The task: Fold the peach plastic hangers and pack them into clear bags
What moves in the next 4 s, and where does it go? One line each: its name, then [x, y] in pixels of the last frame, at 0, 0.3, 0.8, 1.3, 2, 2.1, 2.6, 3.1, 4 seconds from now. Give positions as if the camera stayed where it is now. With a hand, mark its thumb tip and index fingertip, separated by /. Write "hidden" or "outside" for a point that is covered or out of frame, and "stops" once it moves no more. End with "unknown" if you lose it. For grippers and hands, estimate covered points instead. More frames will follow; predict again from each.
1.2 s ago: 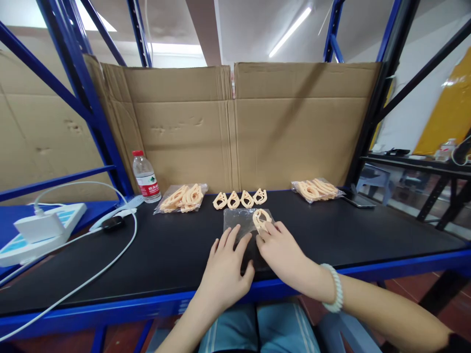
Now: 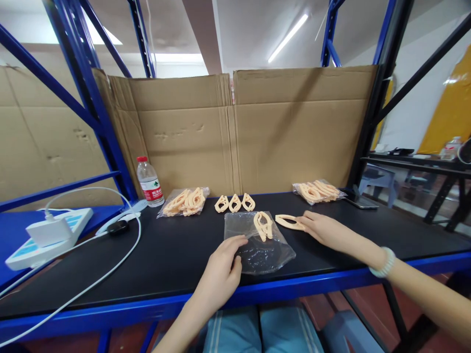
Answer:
folded peach plastic hanger: [290, 223] [309, 247] [312, 235] [248, 236] [238, 226] stops
folded peach plastic hanger: [248, 203] [248, 203] [248, 203] [248, 203] [248, 203] [248, 203] [254, 201] [286, 223] [302, 229]
left hand: [237, 256]/[250, 243] [239, 258]/[251, 243] [239, 262]/[253, 238] [238, 265]/[250, 233] [242, 261]/[252, 240] stops
right hand: [305, 225]/[298, 223] [340, 266]/[320, 258] [347, 266]/[343, 252] [249, 257]/[244, 250] [267, 190]/[255, 191] [261, 192]/[249, 192] [263, 200]/[262, 200] [302, 232]/[302, 234] [319, 254]/[305, 238]

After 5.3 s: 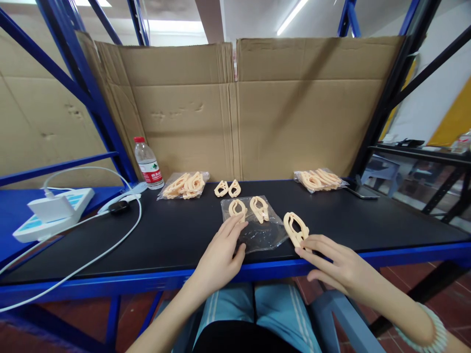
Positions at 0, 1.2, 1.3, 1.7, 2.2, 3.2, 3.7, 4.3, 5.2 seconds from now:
clear plastic bag: [257, 227] [249, 227] [249, 226] [256, 227] [256, 228] [256, 228] [257, 227] [257, 228] [250, 215]
folded peach plastic hanger: [297, 230] [256, 207] stops
folded peach plastic hanger: [234, 189] [234, 189] [234, 189] [234, 189] [237, 191] [277, 197] [290, 223] [300, 221] [234, 208]
left hand: [241, 244]/[252, 223] [236, 245]/[248, 216] [236, 245]/[248, 216] [237, 245]/[251, 217] [236, 247]/[251, 219] [237, 245]/[251, 219] [237, 244]/[251, 218] [238, 245]/[251, 218] [236, 244]/[244, 213]
right hand: [310, 271]/[294, 253] [252, 221]/[256, 223] [255, 219]/[258, 222] [265, 192]/[258, 194] [246, 187]/[236, 187] [288, 202]/[282, 197] [315, 239]/[300, 229] [322, 235]/[318, 228] [240, 227]/[234, 223]

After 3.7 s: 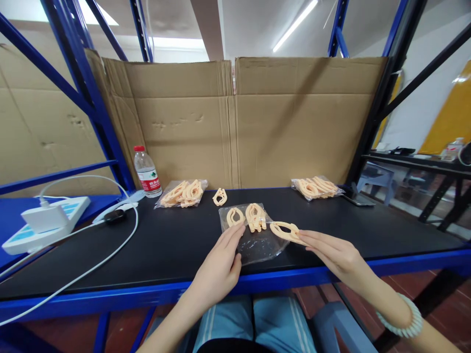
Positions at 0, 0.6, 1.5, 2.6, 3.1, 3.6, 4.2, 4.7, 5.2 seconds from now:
clear plastic bag: [255, 236] [255, 237] [248, 224] [252, 238] [254, 237] [251, 231] [244, 232] [250, 236] [246, 230]
folded peach plastic hanger: [288, 232] [297, 230] [232, 217] [231, 217] [231, 217] [231, 217] [231, 217] [231, 217] hidden
folded peach plastic hanger: [220, 198] [220, 198] [220, 198] [233, 195] [272, 193] [251, 243] [248, 214] [249, 218] hidden
left hand: [236, 255]/[249, 227] [237, 255]/[249, 227] [234, 255]/[242, 222] [236, 257]/[247, 232] [236, 254]/[246, 226] [234, 251]/[243, 220] [234, 251]/[243, 221] [217, 255]/[230, 246] [222, 250]/[221, 250]
right hand: [313, 248]/[298, 238] [320, 245]/[315, 237] [238, 237]/[233, 232] [240, 195]/[233, 194] [285, 192]/[281, 190] [263, 268]/[256, 265] [254, 233]/[244, 222] [287, 237]/[277, 235] [282, 235]/[285, 241]

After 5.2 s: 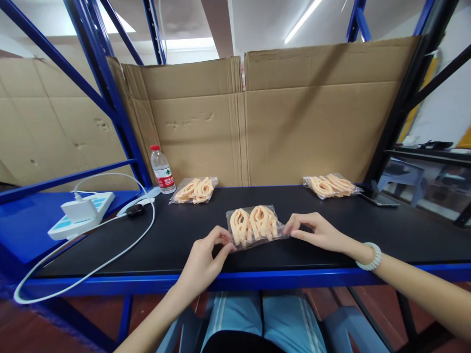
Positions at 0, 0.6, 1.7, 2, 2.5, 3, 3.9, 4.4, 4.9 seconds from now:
clear plastic bag: [255, 227] [256, 228] [244, 201] [237, 204] [222, 196] [211, 194] [195, 186] [196, 186] [197, 180]
left hand: [232, 244]/[230, 245] [231, 240]/[237, 243] [220, 180]/[224, 186] [218, 185]/[215, 183] [204, 177]/[201, 177] [197, 177]/[193, 175] [186, 175]/[182, 173] unknown
right hand: [292, 232]/[295, 239] [284, 227]/[277, 225] [263, 171]/[257, 173] [252, 176]/[248, 177] [239, 170]/[235, 172] [231, 172]/[227, 172] [212, 172]/[217, 172] [212, 172]/[217, 172] [275, 158]/[275, 165]

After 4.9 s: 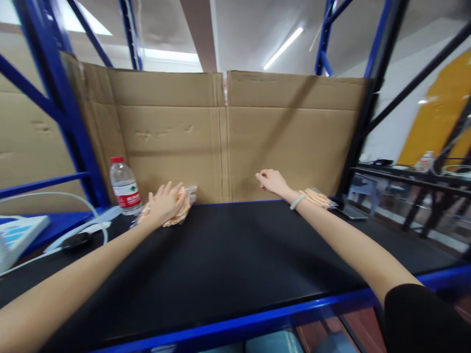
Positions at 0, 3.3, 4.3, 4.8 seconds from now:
clear bag of peach hangers: [316, 197] [284, 206] [257, 266] [249, 271]
left hand: [186, 194]/[182, 186] [276, 191]/[275, 191] [226, 272]/[242, 270] [222, 236]/[228, 226]
right hand: [259, 176]/[260, 183] [283, 207]/[282, 201] [277, 235]/[260, 240] [266, 251]/[259, 245]

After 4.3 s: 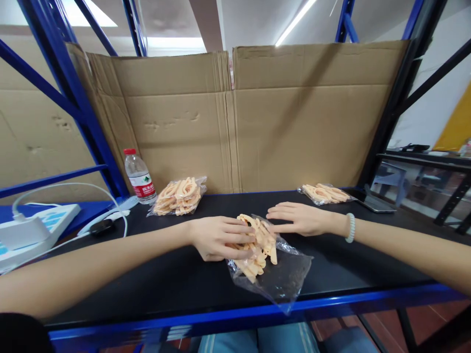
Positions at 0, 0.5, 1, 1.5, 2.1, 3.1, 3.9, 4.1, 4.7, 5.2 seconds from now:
clear bag of peach hangers: [265, 257] [258, 262] [258, 259] [254, 258] [252, 222] [246, 234] [247, 234] [245, 235] [246, 236] [249, 235]
pair of folded peach hangers: hidden hidden hidden hidden hidden hidden hidden hidden [254, 228] [281, 203]
left hand: [233, 260]/[250, 259] [229, 225]/[236, 215] [222, 234]/[222, 233] [231, 221]/[227, 221] [224, 197]/[223, 196] [218, 228]/[217, 214] [226, 240]/[227, 217] [226, 241]/[226, 215] [229, 242]/[222, 211] [228, 241]/[222, 212]
right hand: [287, 225]/[268, 230] [275, 242]/[267, 236] [259, 215]/[266, 221] [257, 223]/[256, 222] [246, 195]/[241, 187] [273, 214]/[270, 216] [266, 237]/[246, 229] [266, 248]/[245, 233] [267, 242]/[249, 236] [297, 216]/[279, 206]

